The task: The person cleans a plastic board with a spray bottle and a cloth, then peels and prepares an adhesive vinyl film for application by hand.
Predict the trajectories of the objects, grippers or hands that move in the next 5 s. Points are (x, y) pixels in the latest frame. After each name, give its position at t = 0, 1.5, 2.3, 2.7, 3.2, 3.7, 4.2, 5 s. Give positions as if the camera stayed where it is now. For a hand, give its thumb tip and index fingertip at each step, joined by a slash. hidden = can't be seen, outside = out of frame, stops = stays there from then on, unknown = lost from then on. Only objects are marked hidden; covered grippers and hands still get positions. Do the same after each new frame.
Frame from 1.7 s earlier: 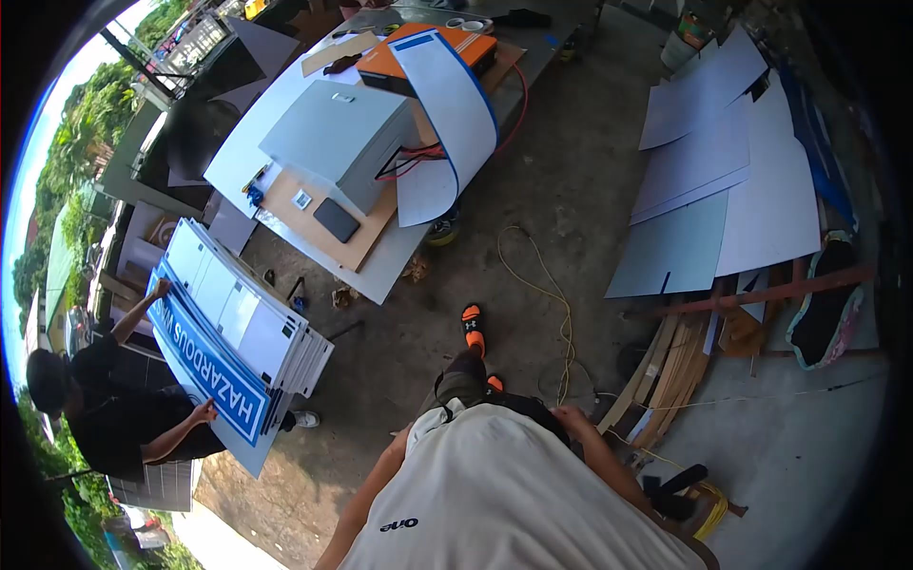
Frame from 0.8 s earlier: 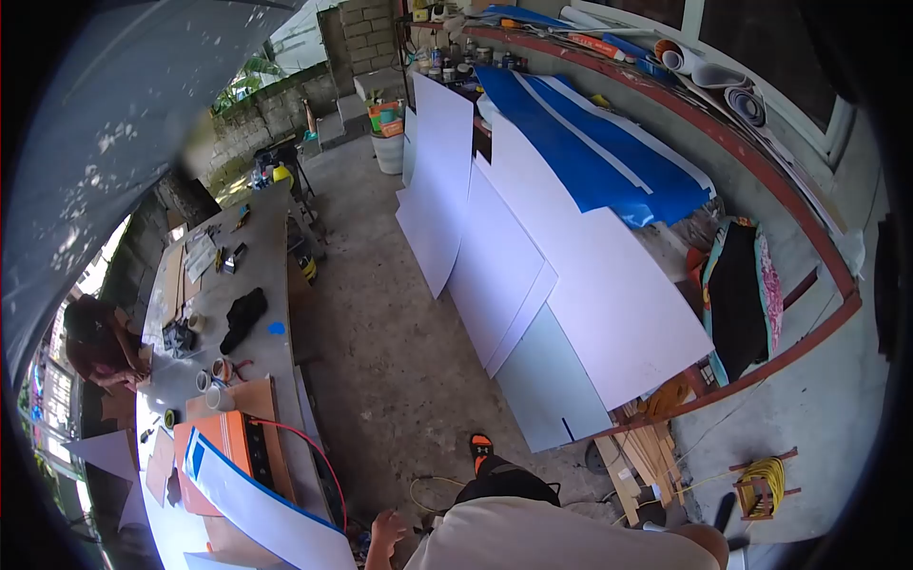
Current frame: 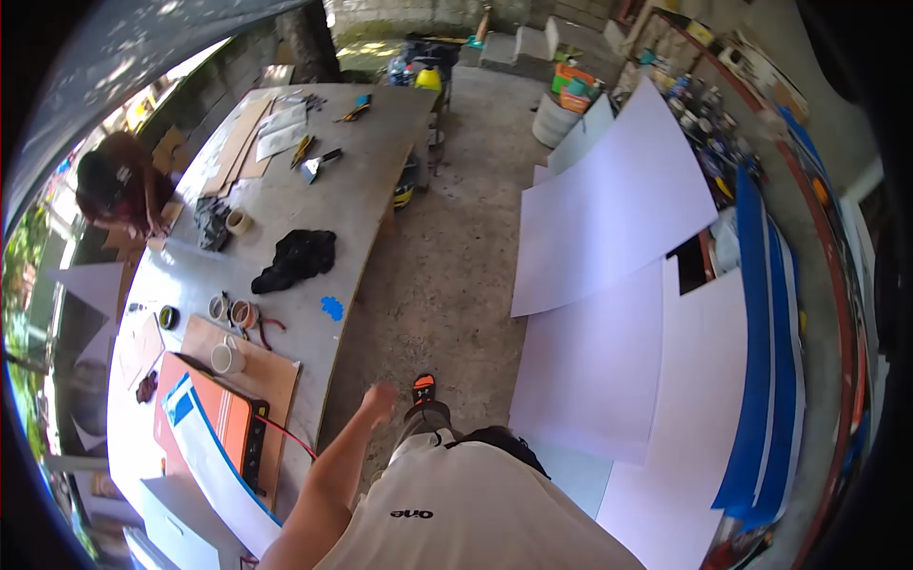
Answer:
black cloth: (297, 259) (291, 263) (259, 270) stops
left hand: (389, 406)/(391, 400) (300, 350)/(302, 350) (362, 329)/(361, 335) (416, 413)/(418, 418) (430, 544)/(431, 542) (477, 539)/(482, 533) outside outside
right hand: (535, 475)/(536, 469) (299, 253)/(308, 243) (437, 240)/(435, 244) (385, 267)/(393, 270) (322, 467)/(323, 466) outside outside outside

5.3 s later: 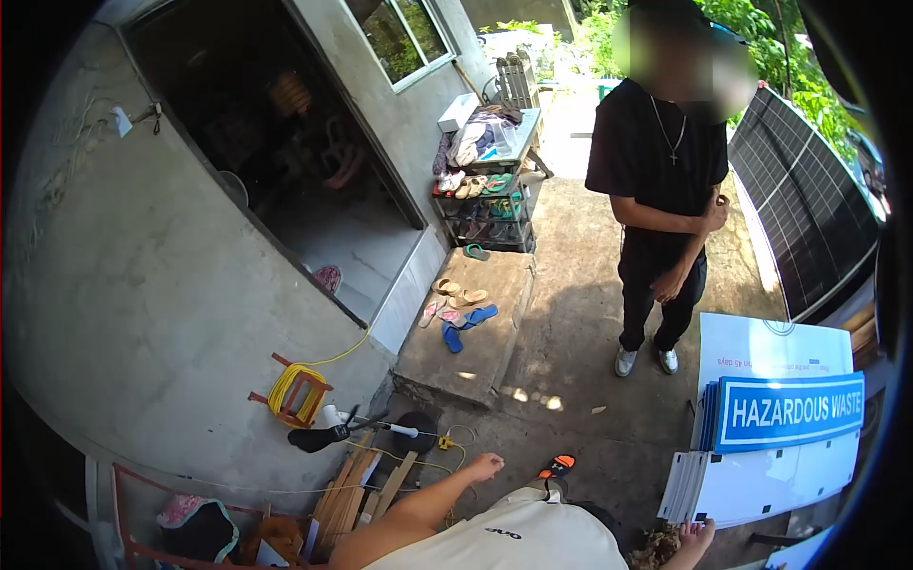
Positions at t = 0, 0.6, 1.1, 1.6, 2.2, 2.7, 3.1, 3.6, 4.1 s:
long white plastic board: (780, 477) (780, 477) (763, 482) (762, 484) (768, 509) outside outside outside hidden
left hand: (504, 463)/(502, 461) (696, 462)/(704, 452) (704, 477)/(709, 466) (706, 481)/(705, 471) (702, 494)/(704, 485) (673, 525)/(676, 523) outside unknown
right hand: (708, 518)/(698, 522) (702, 521)/(697, 521) (699, 522)/(696, 518) (696, 532)/(690, 534) (743, 549)/(746, 544) outside outside outside outside

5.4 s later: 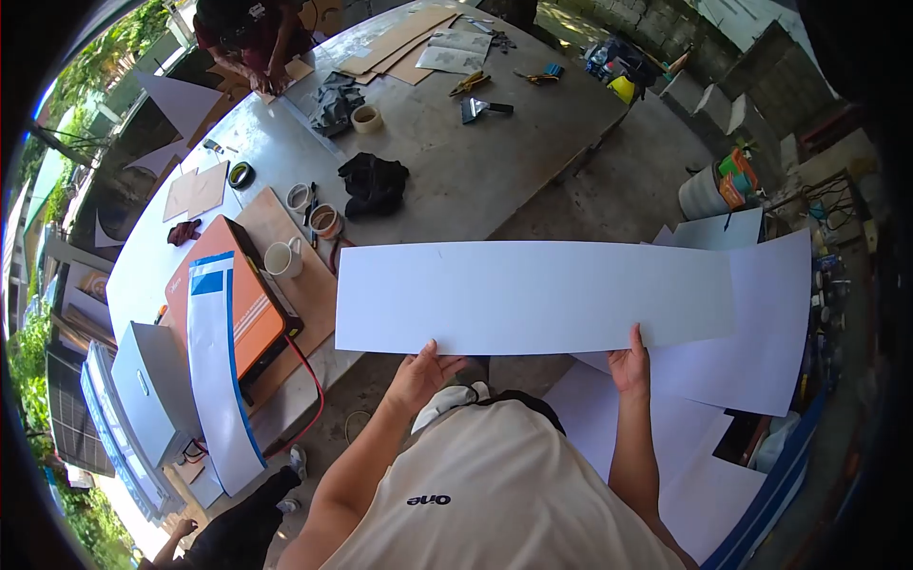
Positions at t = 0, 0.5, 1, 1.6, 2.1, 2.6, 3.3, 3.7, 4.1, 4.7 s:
black cloth: (372, 184) (372, 184) (372, 184) (372, 184) (373, 170) (501, 131) (511, 233) (459, 178) (490, 210) (480, 206)
long white plastic board: (539, 296) (546, 218) (524, 192) (528, 188) (537, 197) stops
left hand: (431, 341)/(451, 334) (488, 238)/(497, 238) (522, 196)/(522, 197) (524, 196)/(530, 207) (392, 186)/(361, 180) (513, 182)/(475, 183) (486, 282)/(466, 289) (495, 233)/(477, 235) (516, 209)/(472, 221) (499, 218)/(460, 206)
right hand: (640, 322)/(624, 311) (625, 172)/(610, 175) (596, 129)/(585, 138) (586, 140)/(588, 152) (538, 146)/(532, 139) (497, 125)/(484, 115) (513, 227)/(495, 229) (470, 192)/(452, 178) (488, 201)/(471, 200) (484, 162)/(484, 159)

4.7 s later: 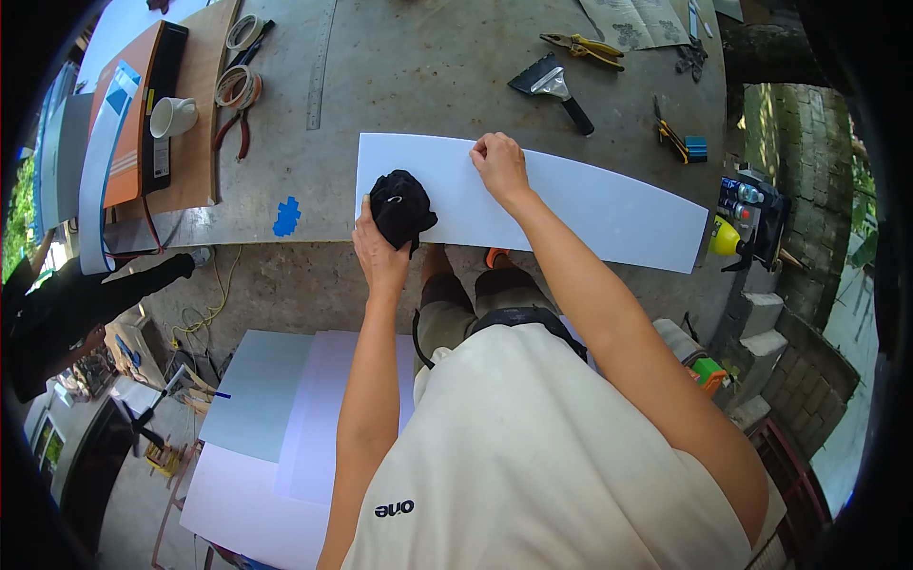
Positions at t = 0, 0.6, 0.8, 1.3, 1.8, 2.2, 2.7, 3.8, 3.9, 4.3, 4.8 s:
black cloth: (401, 208) (399, 208) (415, 211) (432, 171) (692, 340) (556, 201) (704, 249) (698, 220) (709, 240) (646, 228) (484, 148)
left hand: (407, 239)/(367, 196) (407, 237)/(364, 196) (430, 242)/(379, 197) (402, 247)/(375, 204) (411, 243)/(392, 204) (499, 254)/(498, 207) (492, 247)/(492, 202) (549, 261)/(547, 213) (550, 259)/(547, 213) (535, 255)/(533, 213) (403, 274)/(376, 244)
right hand: (473, 156)/(479, 151) (586, 234)/(584, 219) (544, 274)/(550, 240) (429, 176)/(416, 159) (688, 323)/(699, 323) (566, 216)/(558, 194) (709, 245)/(718, 238) (694, 235)/(707, 221) (702, 246)/(715, 236) (631, 243)/(648, 220) (469, 182)/(465, 146)

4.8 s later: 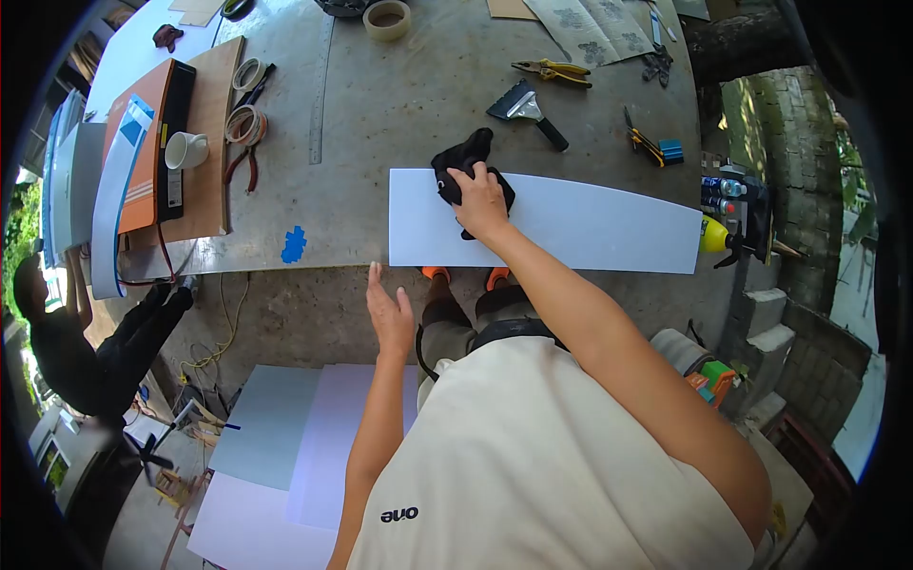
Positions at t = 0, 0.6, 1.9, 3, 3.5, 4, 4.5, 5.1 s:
black cloth: (469, 172) (467, 205) (424, 200) (691, 264) (684, 300) (506, 258) (266, 208) (266, 209)
left hand: (402, 291)/(376, 264) (393, 279)/(375, 250) (415, 262)/(400, 234) (487, 272)/(474, 245) (519, 276)/(504, 244) (515, 287)/(489, 225) (300, 237)/(254, 238) (518, 347)/(495, 342)
right hand: (457, 204)/(452, 171) (481, 234)/(470, 198) (433, 219)/(420, 204) (698, 265)/(706, 257) (695, 287)/(699, 288) (588, 312)/(593, 251) (630, 309)/(636, 296) (728, 267)/(732, 267)

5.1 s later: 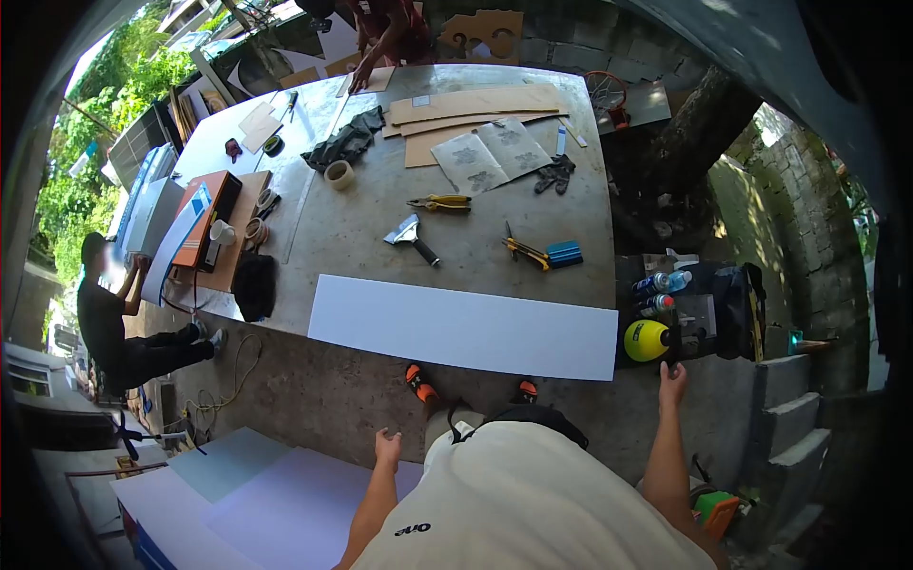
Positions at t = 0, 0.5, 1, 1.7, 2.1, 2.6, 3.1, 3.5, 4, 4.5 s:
yellow pump spray bottle: (649, 341) (650, 341) (660, 368) (570, 426) (520, 422) (445, 405) (409, 399) (461, 413) (597, 428) (659, 422)
left hand: (402, 434)/(388, 427) (441, 456)/(426, 446) (459, 465)/(449, 458) (401, 478)/(397, 472) (390, 504)/(389, 501) (391, 506)/(391, 502) (394, 513)/(393, 508) (386, 501)/(385, 497) (417, 476)/(414, 470) (470, 488)/(463, 483)
right hand: (664, 365)/(677, 366) (662, 350)/(673, 351) (676, 350)/(676, 358) (586, 389)/(585, 411) (516, 382)/(525, 403) (420, 365)/(438, 387) (370, 366)/(395, 386) (436, 378)/(455, 400) (606, 389)/(603, 411) (664, 391)/(661, 410)

